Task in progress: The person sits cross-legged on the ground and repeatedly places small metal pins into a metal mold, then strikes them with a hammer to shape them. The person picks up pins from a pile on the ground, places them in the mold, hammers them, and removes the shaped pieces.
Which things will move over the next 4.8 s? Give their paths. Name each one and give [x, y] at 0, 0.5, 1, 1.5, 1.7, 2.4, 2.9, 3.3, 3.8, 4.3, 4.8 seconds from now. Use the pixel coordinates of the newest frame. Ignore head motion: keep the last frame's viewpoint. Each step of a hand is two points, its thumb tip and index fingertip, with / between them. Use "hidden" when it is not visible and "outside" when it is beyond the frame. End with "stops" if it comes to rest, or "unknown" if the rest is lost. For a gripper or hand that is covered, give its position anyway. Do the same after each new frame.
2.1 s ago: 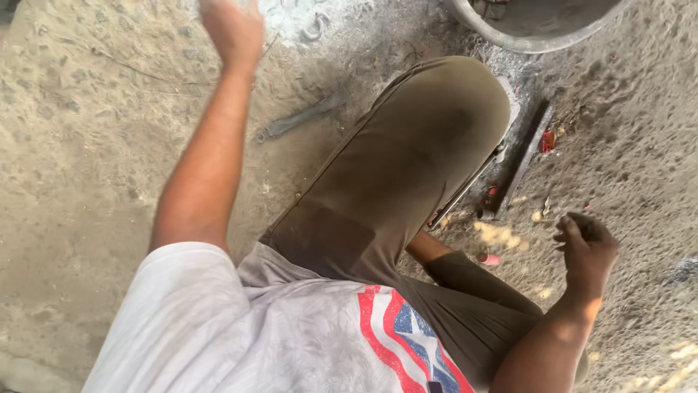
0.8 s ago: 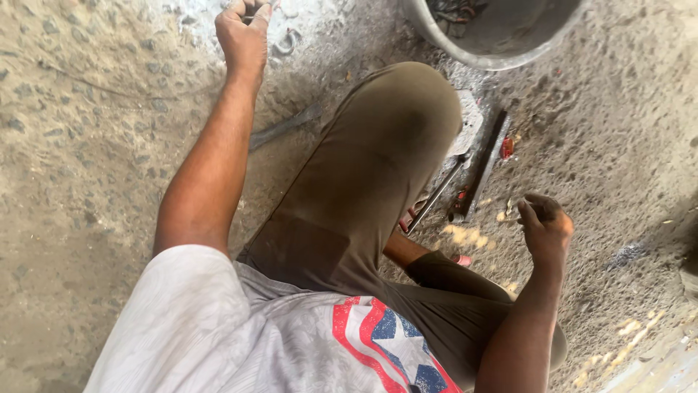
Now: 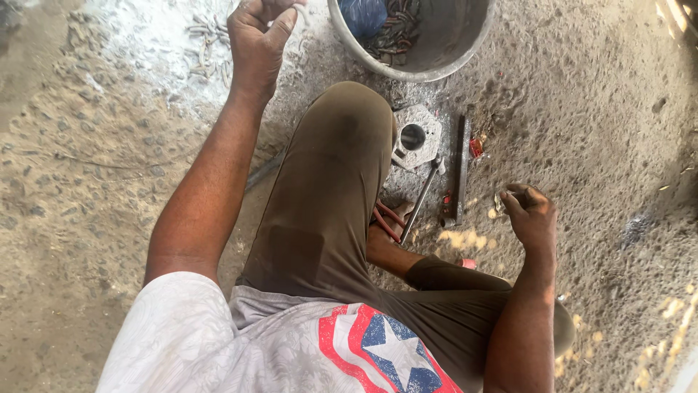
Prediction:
small metal pin: [292, 7] [306, 6] hidden hidden hidden hidden hidden hidden hidden hidden hidden
small metal pin: hidden hidden hidden hidden hidden [231, 67] [303, 86] [354, 100] [411, 115] [417, 119] [423, 123]
left hand: [293, 13]/[294, 8] [308, 13]/outside [330, 44]/[321, 49] [199, 94]/[198, 92] [234, 84]/[226, 85] [236, 69]/[232, 64] [286, 12]/[287, 3] unknown
right hand: [504, 195]/[508, 191] [503, 195]/[507, 189] [504, 198]/[506, 194] [494, 199]/[497, 194] [488, 195]/[492, 190] [491, 195]/[495, 189] [492, 196]/[495, 184] [464, 165]/[475, 159] [407, 184]/[424, 184] stops

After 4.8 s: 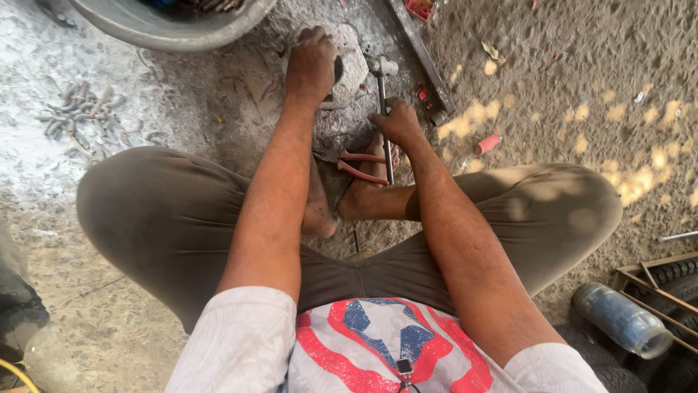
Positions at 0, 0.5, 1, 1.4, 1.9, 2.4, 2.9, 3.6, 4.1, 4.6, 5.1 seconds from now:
metal ball-peen hammer: [383, 106] [395, 76] [334, 59] [332, 60] [334, 56] [339, 55] [334, 61] [371, 65] [387, 107] hidden hidden
small metal pin: [328, 36] [318, 34] hidden hidden hidden hidden hidden [316, 37] [310, 44] [329, 34] [326, 12]
left hand: [334, 38]/[334, 36] [314, 30]/[301, 24] [315, 30]/[305, 29] [316, 33]/[303, 31] [310, 34]/[302, 30] [307, 32]/[301, 25] [305, 32]/[306, 24] [309, 31]/[302, 33] [314, 34]/[309, 23] [323, 30]/[320, 26] [324, 11]/outside
right hand: [363, 113]/[384, 99] [384, 77]/[395, 92] [326, 55]/[339, 72] [325, 60]/[335, 79] [328, 56]/[339, 78] [330, 55]/[343, 78] [327, 59]/[342, 75] [362, 68]/[371, 87] [380, 103]/[390, 95] [333, 53]/[339, 35] [338, 53]/[337, 57]

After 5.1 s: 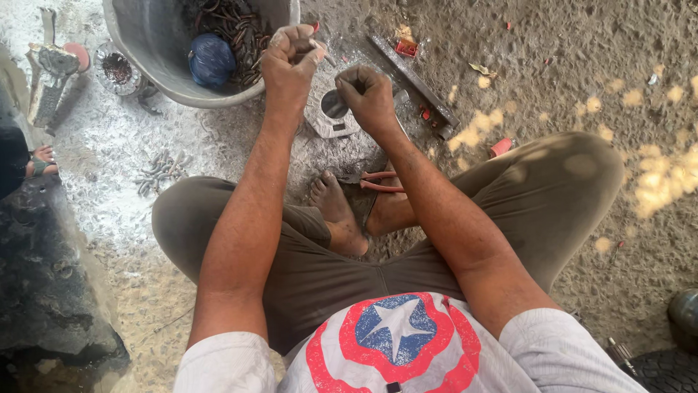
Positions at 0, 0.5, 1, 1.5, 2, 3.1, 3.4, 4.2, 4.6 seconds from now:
metal ball-peen hammer: hidden hidden hidden [392, 112] [396, 119] [350, 48] [344, 88] [357, 58] [344, 89]
small metal pin: [323, 51] [338, 51] [344, 61] [336, 83] [328, 78] [324, 77] [319, 79] [328, 78] [328, 78]
left hand: [321, 51]/[312, 34] [338, 58]/[335, 45] [342, 66]/[333, 37] [337, 83]/[330, 82] [325, 74]/[320, 68] [315, 79]/[317, 80] [314, 75]/[315, 73] [322, 83]/[317, 78] [325, 86]/[320, 78]
right hand: [337, 80]/[337, 83] [351, 65]/[354, 55] [348, 61]/[349, 58] [372, 101]/[389, 86] [395, 128]/[407, 121] [343, 62]/[344, 76] [337, 90]/[348, 106] [348, 62]/[354, 83] [337, 92]/[351, 107]

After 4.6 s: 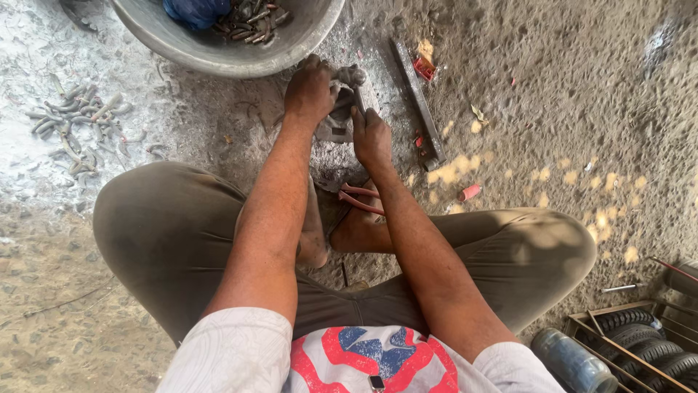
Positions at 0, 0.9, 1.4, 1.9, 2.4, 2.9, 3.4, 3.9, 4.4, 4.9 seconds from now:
metal ball-peen hammer: [358, 98] [397, 71] [388, 83] [357, 100] [384, 83] [392, 79] [404, 135] [410, 121] [357, 107] [380, 111]
left hand: [334, 82]/[331, 70] [327, 72]/[329, 74] [329, 80]/[329, 75] [332, 80]/[330, 68] [332, 82]/[328, 86] [332, 84]/[327, 86] [336, 84]/[332, 83] [329, 74]/[331, 72] [318, 74]/[320, 73] [315, 74]/[317, 82]
right hand: [350, 99]/[357, 119] [383, 72]/[379, 91] [373, 83]/[373, 106] [351, 103]/[358, 118] [370, 84]/[372, 106] [379, 80]/[376, 104] [391, 129]/[398, 143] [401, 109]/[401, 123] [350, 106]/[357, 125] [370, 107]/[373, 129]

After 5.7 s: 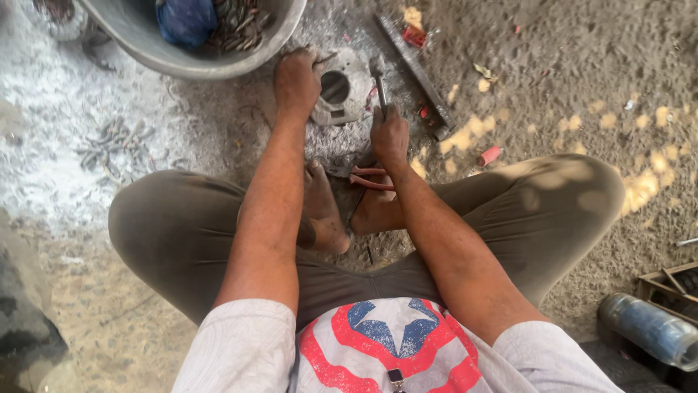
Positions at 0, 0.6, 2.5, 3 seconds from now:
metal ball-peen hammer: [381, 93] hidden [367, 142] [367, 142]
small metal pin: [325, 58] [344, 55] hidden hidden
left hand: [319, 58]/[316, 55] [339, 54]/[338, 46] unknown
right hand: [371, 95]/[380, 102] [371, 71]/[374, 74] [320, 99]/[332, 67] [316, 106]/[330, 67]

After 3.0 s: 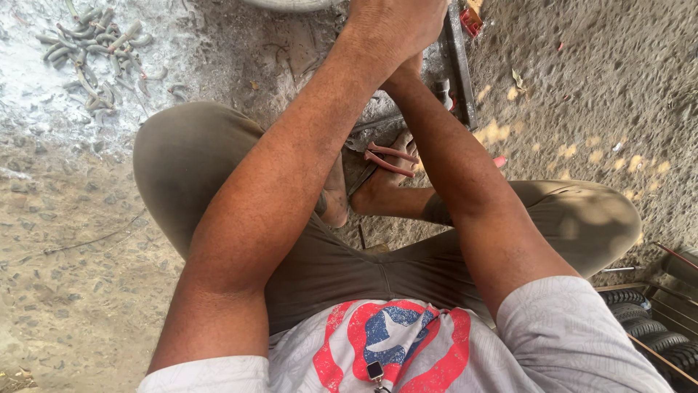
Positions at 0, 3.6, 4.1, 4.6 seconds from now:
right hand: [345, 61]/[370, 21] [368, 40]/[375, 46] [381, 52]/[387, 50] [408, 39]/[418, 43]

